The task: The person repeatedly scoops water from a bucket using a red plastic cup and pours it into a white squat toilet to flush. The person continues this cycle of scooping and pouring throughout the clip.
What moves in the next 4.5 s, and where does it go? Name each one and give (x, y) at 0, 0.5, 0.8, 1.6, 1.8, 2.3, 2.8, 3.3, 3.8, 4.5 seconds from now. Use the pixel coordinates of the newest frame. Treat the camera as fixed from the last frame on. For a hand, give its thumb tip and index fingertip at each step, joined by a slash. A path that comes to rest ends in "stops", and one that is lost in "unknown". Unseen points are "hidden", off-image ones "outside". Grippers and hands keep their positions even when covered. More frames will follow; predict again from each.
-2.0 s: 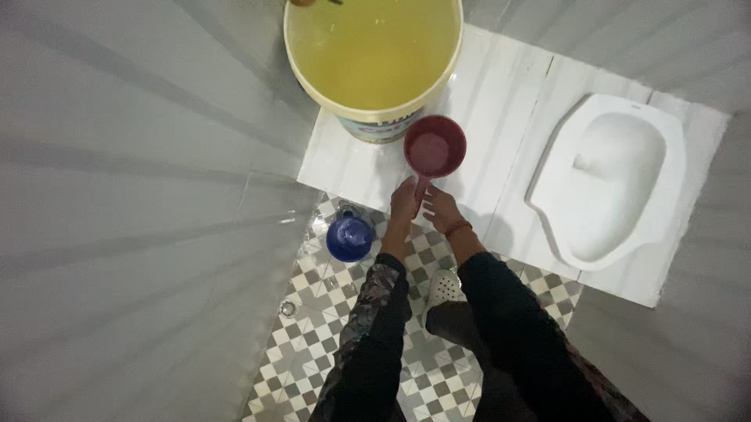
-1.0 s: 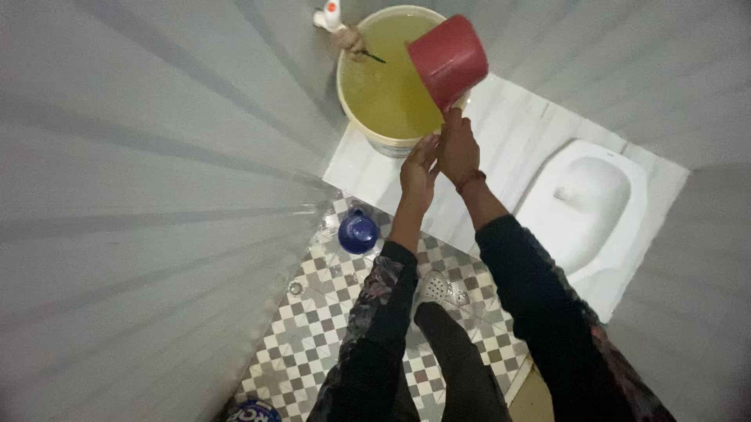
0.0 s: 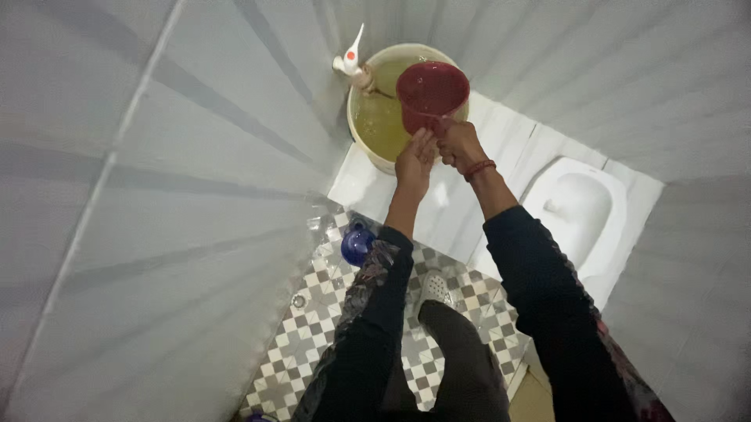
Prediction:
red plastic cup with handle: (432, 95) (463, 30) (482, 5) outside (456, 6) (412, 82) (403, 93) (412, 70) (425, 38) (463, 9)
left hand: (414, 138)/(424, 128) (399, 90)/(407, 78) (387, 84)/(397, 75) (376, 108)/(384, 102) (377, 122)/(382, 118) (392, 142)/(366, 134) (382, 124)/(364, 118) (381, 122)/(362, 115) (385, 127)/(367, 118) (378, 121)/(360, 114)
right hand: (442, 126)/(437, 131) (441, 56)/(446, 57) (443, 44)/(447, 45) (460, 47)/(475, 13) (448, 88)/(462, 51) (422, 133)/(421, 116) (409, 134)/(413, 132) (424, 96)/(421, 110) (428, 71)/(427, 68) (457, 41)/(451, 19)

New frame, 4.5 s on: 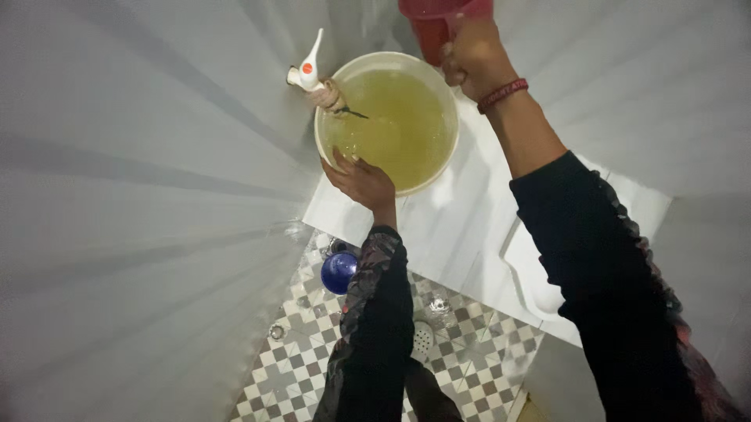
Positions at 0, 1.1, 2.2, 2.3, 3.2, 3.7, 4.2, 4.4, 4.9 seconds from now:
red plastic cup with handle: (441, 16) (402, 41) (421, 117) (430, 117) (570, 305) (617, 284) (728, 251) (750, 279) (701, 337)
left hand: (356, 155)/(334, 147) (355, 151)/(334, 144) (362, 146)/(329, 141) (373, 157)/(345, 153) (561, 328)/(562, 333) (604, 303)/(609, 309) (698, 267)/(711, 277) (714, 286)/(719, 297) (674, 336)/(687, 347)
right hand: (438, 55)/(428, 29) (420, 96)/(427, 70) (437, 167)/(433, 171) (442, 179)/(440, 187) (578, 341)/(566, 353) (614, 306)/(605, 310) (687, 263)/(682, 267) (713, 281)/(699, 287) (683, 338)/(689, 331)

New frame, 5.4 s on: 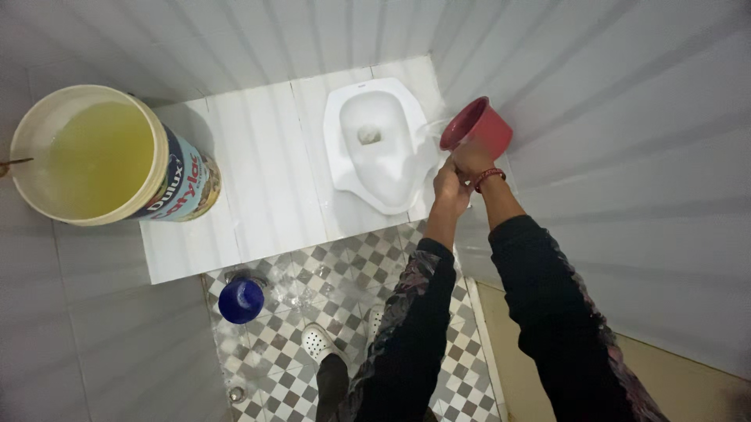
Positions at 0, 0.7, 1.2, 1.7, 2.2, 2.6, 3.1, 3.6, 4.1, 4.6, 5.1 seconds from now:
red plastic cup with handle: (476, 129) (449, 132) (427, 132) (335, 138) (176, 116) (73, 131) (92, 147) (77, 157) (36, 138) (218, 153) (278, 203)
left hand: (452, 155)/(462, 149) (430, 188)/(441, 176) (417, 187)/(426, 176) (331, 192)/(342, 179) (214, 178)/(222, 161) (135, 186)/(149, 169) (141, 188)/(154, 170) (143, 186)/(149, 169) (138, 178)/(153, 162) (264, 189)/(280, 181) (307, 227)/(319, 225)
right hand: (453, 155)/(454, 155) (434, 181)/(448, 170) (432, 175)/(428, 178) (354, 172)/(342, 185) (210, 168)/(215, 166) (132, 174)/(136, 154) (148, 179)/(143, 168) (114, 158)/(131, 150) (108, 157)/(137, 181) (257, 172)/(265, 196) (309, 212)/(311, 235)

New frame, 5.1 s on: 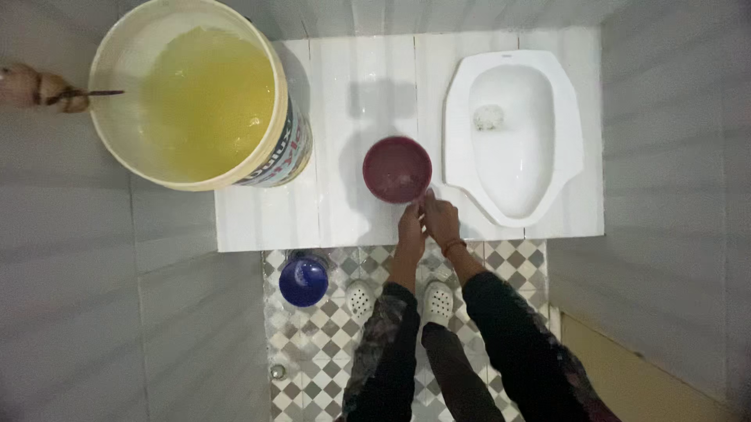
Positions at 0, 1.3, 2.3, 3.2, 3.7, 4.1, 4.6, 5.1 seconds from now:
red plastic cup with handle: (397, 170) (399, 192) stops
left hand: (413, 201)/(425, 201) (392, 191)/(403, 190) (386, 198)/(398, 198) (389, 200)/(398, 198) (393, 201)/(401, 199) (394, 199)/(401, 196) stops
right hand: (428, 189)/(419, 214) (396, 194)/(398, 194) (390, 199)/(393, 201) (399, 197)/(402, 197) (397, 197)/(398, 192) (399, 192)/(401, 188) (399, 195)/(403, 192) (400, 185)/(402, 178)

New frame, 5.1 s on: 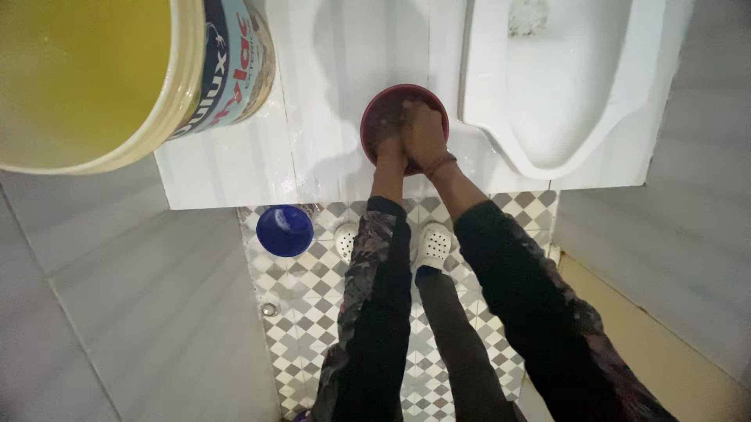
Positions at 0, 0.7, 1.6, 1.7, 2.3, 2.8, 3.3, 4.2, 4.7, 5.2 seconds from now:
red plastic cup with handle: (404, 128) (404, 128) outside outside outside (409, 60) (370, 47) outside outside outside
left hand: (399, 128)/(406, 121) (394, 150)/(390, 135) (377, 40)/(401, 28) (370, 8)/outside (363, 69)/(379, 51) (386, 115)/(407, 104) (376, 118)/(388, 96) (319, 98)/(337, 62) (115, 76)/(110, 34) (85, 38)/(114, 3)
right hand: (404, 116)/(407, 106) (414, 161)/(423, 175) (389, 45)/(388, 38) outside (370, 58)/(373, 49) (384, 105)/(383, 123) (388, 118)/(379, 119) (346, 79)/outside (126, 84)/outside (141, 37)/(153, 10)

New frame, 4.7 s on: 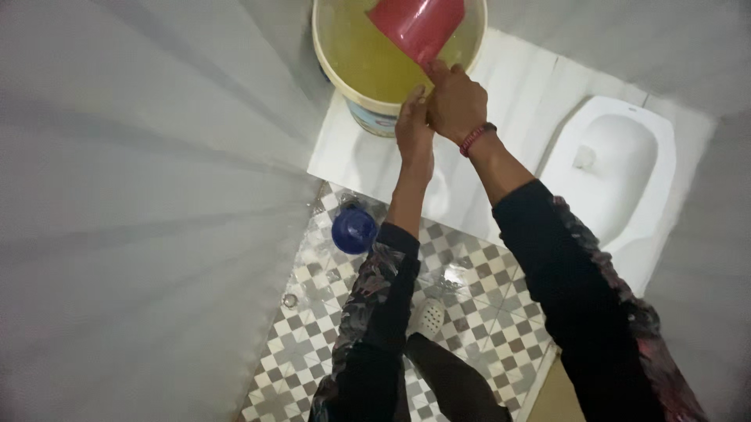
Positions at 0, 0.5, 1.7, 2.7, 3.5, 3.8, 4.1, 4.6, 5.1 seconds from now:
red plastic cup with handle: (418, 21) (405, 47) (506, 96) (495, 149) (606, 98) (635, 97) (668, 100) (717, 106) (725, 127)
left hand: (420, 101)/(423, 87) (399, 85)/(413, 79) (534, 162)/(547, 155) (525, 179)/(531, 180) (629, 133)/(626, 138) (653, 141)/(643, 149) (690, 152)/(677, 158) (724, 163)/(702, 169) (719, 186)/(700, 182)
right hand: (430, 104)/(431, 67) (407, 95)/(416, 88) (560, 157)/(526, 184) (507, 186)/(508, 185) (630, 141)/(618, 139) (661, 148)/(650, 141) (674, 155)/(664, 152) (733, 169)/(710, 149) (709, 190)/(701, 170)

